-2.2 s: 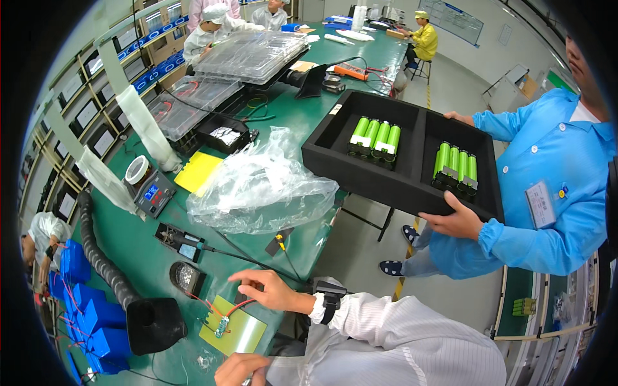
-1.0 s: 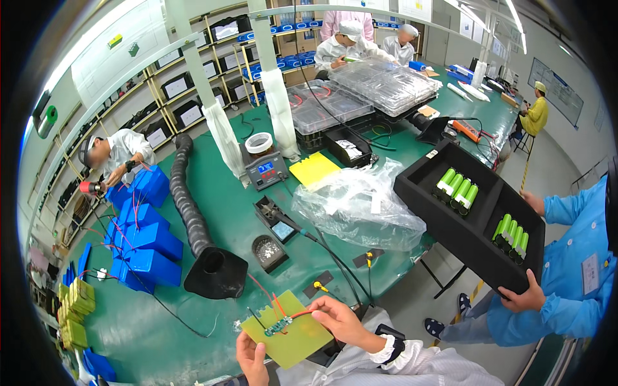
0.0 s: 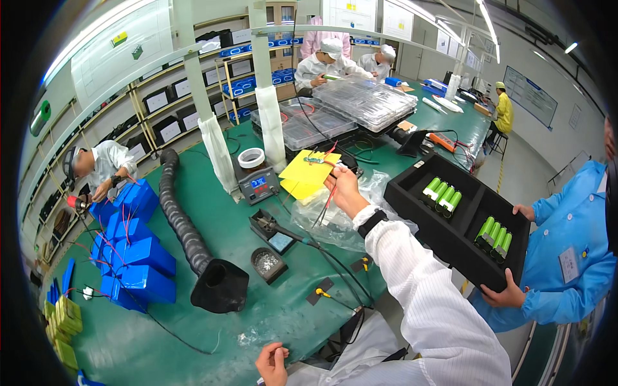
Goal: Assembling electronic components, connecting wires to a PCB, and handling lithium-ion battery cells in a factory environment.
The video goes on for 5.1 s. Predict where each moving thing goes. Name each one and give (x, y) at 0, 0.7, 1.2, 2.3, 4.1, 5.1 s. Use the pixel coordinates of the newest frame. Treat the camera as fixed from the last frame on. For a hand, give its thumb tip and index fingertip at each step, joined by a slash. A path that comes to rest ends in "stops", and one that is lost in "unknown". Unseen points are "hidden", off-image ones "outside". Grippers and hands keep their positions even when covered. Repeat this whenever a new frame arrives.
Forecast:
yellow sheet with wired circuit board: (310, 168) (309, 184) stops
green battery cell pack: (493, 237) (493, 237) (493, 237) (493, 237) (493, 237) (489, 249)
left hand: (279, 349)/(280, 344) (279, 349)/(279, 345) (277, 350)/(277, 346) (278, 347)/(279, 343) (299, 338)/(298, 334) (295, 334)/(296, 332)
right hand: (335, 165)/(333, 164) (396, 248)/(399, 229) (363, 253)/(362, 248) (402, 262)/(402, 264) (499, 266)/(479, 240) (495, 269)/(473, 236)

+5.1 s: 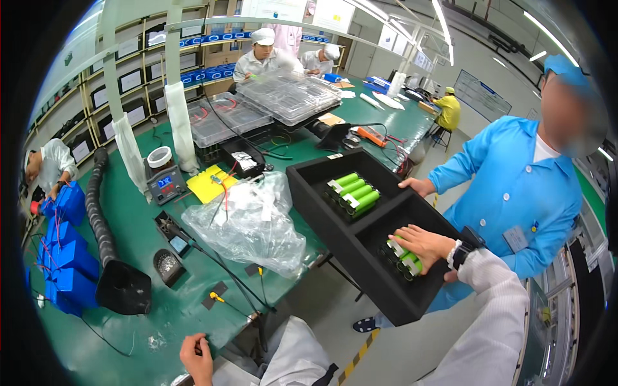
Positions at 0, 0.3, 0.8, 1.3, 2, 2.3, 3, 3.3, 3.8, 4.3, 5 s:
green battery cell pack: (406, 254) (412, 262) (406, 255) (409, 248) (196, 345) (179, 348) (172, 328) (174, 328) (170, 336) (160, 336) (163, 333)
left hand: (202, 341)/(202, 338) (200, 342)/(202, 341) (201, 344)/(202, 342) (204, 346)/(205, 344) (191, 371)/(200, 342) (182, 366)/(190, 348) (189, 353)/(171, 334) (193, 353)/(174, 336) (183, 365)/(135, 332) (160, 353)/(134, 329) (164, 345)/(124, 329)
right hand: (423, 272)/(393, 237) (407, 278)/(394, 231) (402, 267)/(392, 231) (430, 243)/(416, 234) (228, 320)/(207, 325) (183, 326)/(176, 337) (193, 344)/(183, 308) (193, 343)/(179, 304) (199, 351)/(180, 292) (179, 350)/(155, 298) (176, 343)/(164, 292)

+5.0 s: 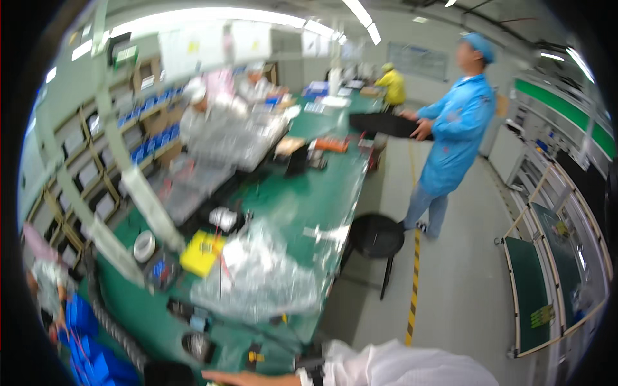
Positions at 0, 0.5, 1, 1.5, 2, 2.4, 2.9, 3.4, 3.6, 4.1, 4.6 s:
right hand: outside/(204, 371) outside/(212, 371) outside/(215, 373) outside/(228, 375) outside/(235, 379) outside/(246, 375) (249, 378)/(250, 364) (269, 253)/(266, 244) (259, 252)/(263, 242) (273, 330)/(269, 327) (284, 281)/(279, 274)

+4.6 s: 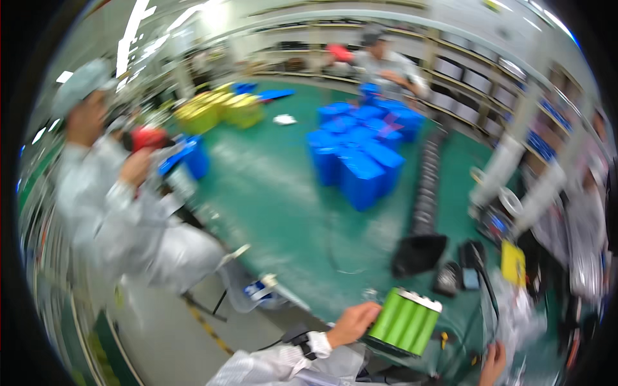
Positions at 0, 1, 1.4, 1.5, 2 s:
left hand: (369, 310)/(375, 310) (368, 311)/(372, 310) (365, 310)/(370, 310) (361, 308)/(369, 310) (354, 365)/(363, 355)
right hand: (489, 345)/(493, 338) (510, 326)/(517, 321) (514, 335)/(522, 328) (511, 341)/(518, 335) outside

